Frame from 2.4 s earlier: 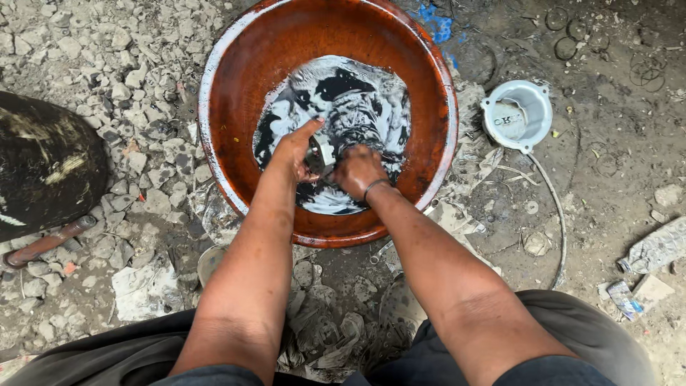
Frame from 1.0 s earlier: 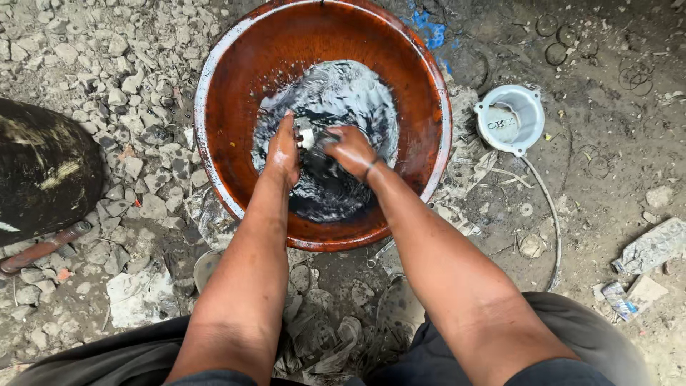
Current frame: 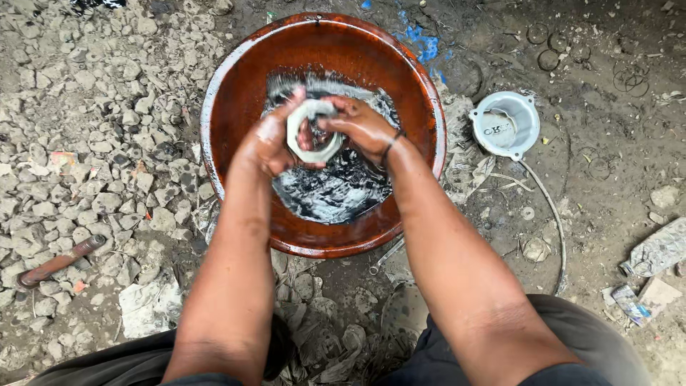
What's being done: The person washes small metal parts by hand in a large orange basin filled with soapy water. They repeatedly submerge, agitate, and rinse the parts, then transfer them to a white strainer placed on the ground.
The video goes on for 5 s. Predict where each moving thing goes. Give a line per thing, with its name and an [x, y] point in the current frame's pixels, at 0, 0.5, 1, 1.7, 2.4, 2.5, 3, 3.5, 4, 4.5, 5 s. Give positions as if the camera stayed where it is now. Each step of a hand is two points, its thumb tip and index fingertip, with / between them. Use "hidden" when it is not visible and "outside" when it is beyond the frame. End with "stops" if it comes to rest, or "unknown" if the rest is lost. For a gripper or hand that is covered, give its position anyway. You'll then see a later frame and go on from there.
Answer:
wide metal bearing ring: [315, 131] [320, 161] [437, 93] [502, 123] stops
dark scrubbing rag: hidden hidden [374, 162] [374, 162] [353, 136] [357, 139] [360, 159] [356, 169] [316, 149] [308, 159] [377, 154]
left hand: [299, 85]/[316, 109] [326, 118]/[310, 130] [353, 169]/[337, 136] [356, 185]/[354, 176] [334, 122]/[333, 125] [339, 146]/[324, 132] [341, 183]/[339, 168] [302, 136]/[309, 152] [315, 138]/[333, 142] [295, 128]/[315, 136] [309, 151]/[312, 154]
right hand: [321, 122]/[316, 108] [319, 135]/[327, 139] [429, 84]/[443, 84] [511, 83]/[530, 81] [358, 138]/[351, 132] [369, 141]/[364, 131] [372, 168]/[370, 152] [365, 179]/[363, 168] [320, 152]/[321, 143] [314, 171]/[313, 164] [371, 178]/[368, 165]

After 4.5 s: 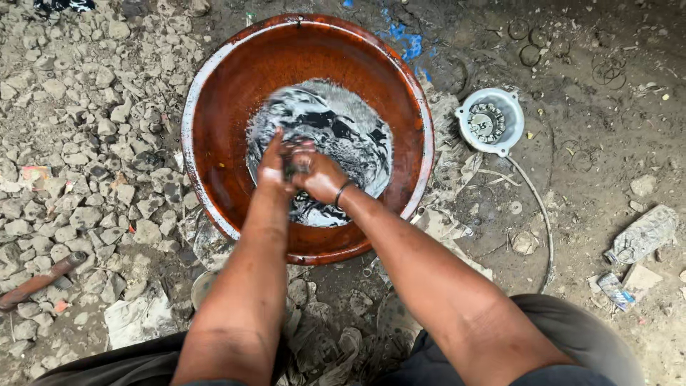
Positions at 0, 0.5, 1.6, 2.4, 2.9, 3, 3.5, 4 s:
dark scrubbing rag: [294, 163] [364, 155] [343, 143] [370, 131] [356, 160] [336, 171] [312, 181] [328, 174]
bunch of thin metal rings: [287, 161] [292, 169] hidden [305, 178] [298, 173] [301, 174] [296, 169] [318, 175]
left hand: [280, 131]/[300, 138] [294, 154]/[298, 156] [332, 145]/[327, 159] [286, 144]/[314, 157] [282, 149]/[308, 151] [287, 152]/[309, 151] [278, 146]/[301, 151] [321, 167]/[321, 169]
right hand: [300, 175]/[299, 167] [359, 179]/[355, 166] [337, 139]/[345, 146] [361, 138]/[370, 140] [349, 183]/[349, 163] [339, 174]/[337, 165] [327, 188]/[324, 178] [334, 176]/[336, 169]

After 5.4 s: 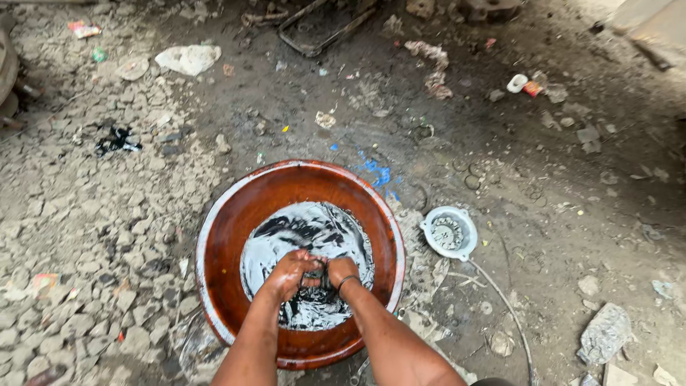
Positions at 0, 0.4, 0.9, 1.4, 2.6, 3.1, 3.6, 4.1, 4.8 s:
bunch of thin metal rings: [315, 270] [306, 265] [272, 252] [286, 264] [293, 263] [290, 230] [453, 228] [439, 227] [439, 227]
left hand: [314, 264]/[309, 261] [298, 256]/[293, 260] [274, 240]/[270, 248] [277, 246]/[281, 259] [286, 245]/[295, 249] [282, 221]/[293, 228] [310, 295]/[308, 271] [312, 288]/[316, 287] [311, 287]/[310, 287]
right hand: [331, 263]/[331, 266] [326, 266]/[320, 262] [310, 280]/[313, 281] [334, 283]/[331, 274] [317, 264]/[324, 268] [300, 228]/[295, 233] [468, 207]/[467, 209] [392, 201]/[391, 194] [349, 259]/[354, 252]

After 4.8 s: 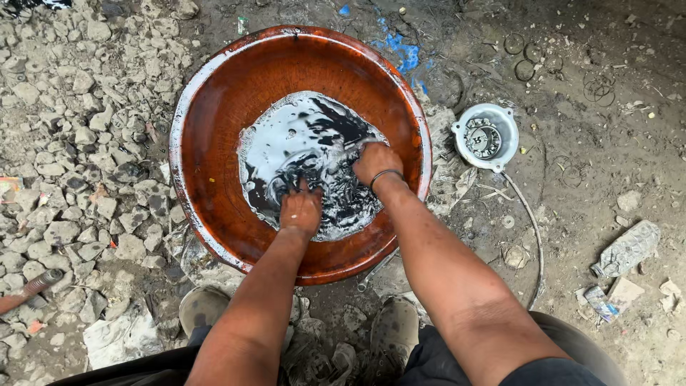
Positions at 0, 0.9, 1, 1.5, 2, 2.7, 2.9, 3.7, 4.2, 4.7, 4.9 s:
dark scrubbing rag: [358, 153] [359, 157] [357, 159] [369, 125] [356, 142] stops
handful of small metal bolts: hidden hidden hidden hidden hidden [302, 197] [302, 195] [282, 194] [292, 180] hidden hidden
left hand: [315, 194]/[315, 193] [299, 204]/[295, 199] [300, 205]/[295, 199] [309, 212]/[309, 207] [309, 217]/[311, 213] [299, 182]/[308, 184] [298, 176]/[310, 178] [281, 176]/[287, 176] [288, 161]/[295, 163] [293, 137]/[305, 129] [299, 135]/[315, 137]
right hand: [360, 165]/[366, 156] [375, 127]/[373, 126] [369, 124]/[369, 122] [345, 144]/[348, 136] [327, 191]/[318, 182] [308, 170]/[312, 176] [301, 176]/[308, 184] [335, 163]/[338, 164] [299, 143]/[299, 146] [307, 131]/[297, 147] [313, 129]/[303, 144]

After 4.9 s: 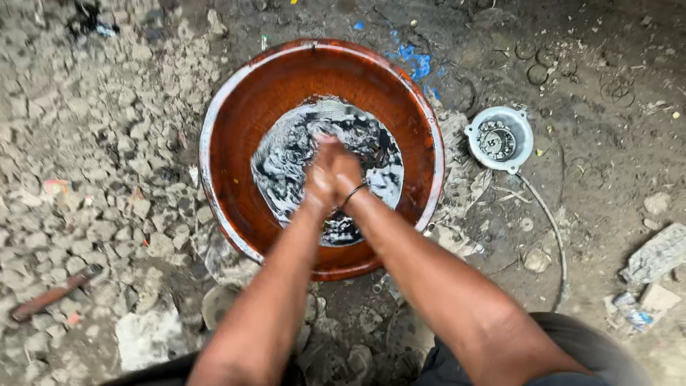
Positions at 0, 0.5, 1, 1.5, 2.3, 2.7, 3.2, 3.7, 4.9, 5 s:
handful of small metal bolts: hidden hidden [298, 186] [295, 198] [317, 192] [322, 193] [337, 224] [327, 219] [317, 203] [318, 204]
left hand: [317, 142]/[333, 144] [301, 127]/[320, 126] [287, 163]/[295, 171] [288, 173]/[298, 183] [317, 176]/[324, 171] [321, 180]/[323, 178] [331, 208]/[334, 211] [330, 202]/[328, 202] [321, 188]/[326, 192] [321, 187]/[327, 189]
right hand: [330, 136]/[321, 151] [311, 141]/[318, 126] [362, 148]/[361, 158] [342, 171]/[348, 173] [323, 189]/[323, 182] [332, 184]/[333, 178] [343, 207]/[339, 212] [347, 196]/[349, 192] [355, 188]/[356, 166] [356, 197]/[351, 171]

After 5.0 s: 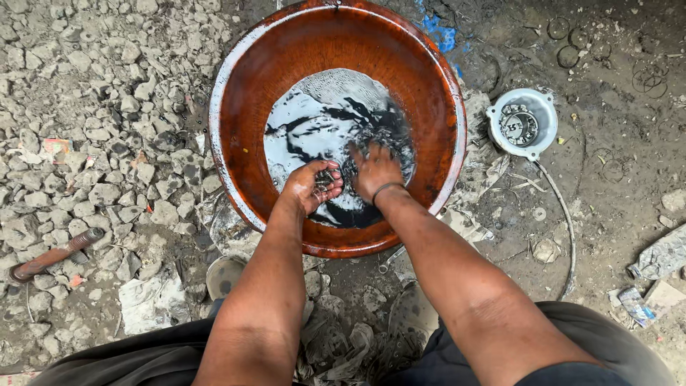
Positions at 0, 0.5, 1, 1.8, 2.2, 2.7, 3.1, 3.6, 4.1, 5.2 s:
dark scrubbing rag: [386, 134] [330, 171] [321, 108] hidden hidden hidden hidden hidden hidden hidden
handful of small metal bolts: [324, 181] [319, 188] [323, 170] [353, 142] [346, 137] [379, 123] [476, 100] [515, 139] hidden [512, 125]
left hand: [327, 164]/[333, 166] [317, 164]/[325, 155] [316, 147]/[332, 154] [344, 143]/[350, 134] [344, 139]/[341, 131] [382, 125]/[381, 110] [359, 147]/[352, 138] [374, 164]/[385, 142] [365, 166]/[365, 157] [323, 172]/[323, 168]
right hand: [362, 176]/[358, 148] [306, 156]/[311, 143] [327, 113]/[345, 110] [359, 130]/[353, 131] [348, 131]/[350, 128] [378, 101]/[373, 110] [484, 74]/[477, 82] [533, 130]/[524, 127] [519, 82]/[521, 74] [349, 175]/[349, 169]

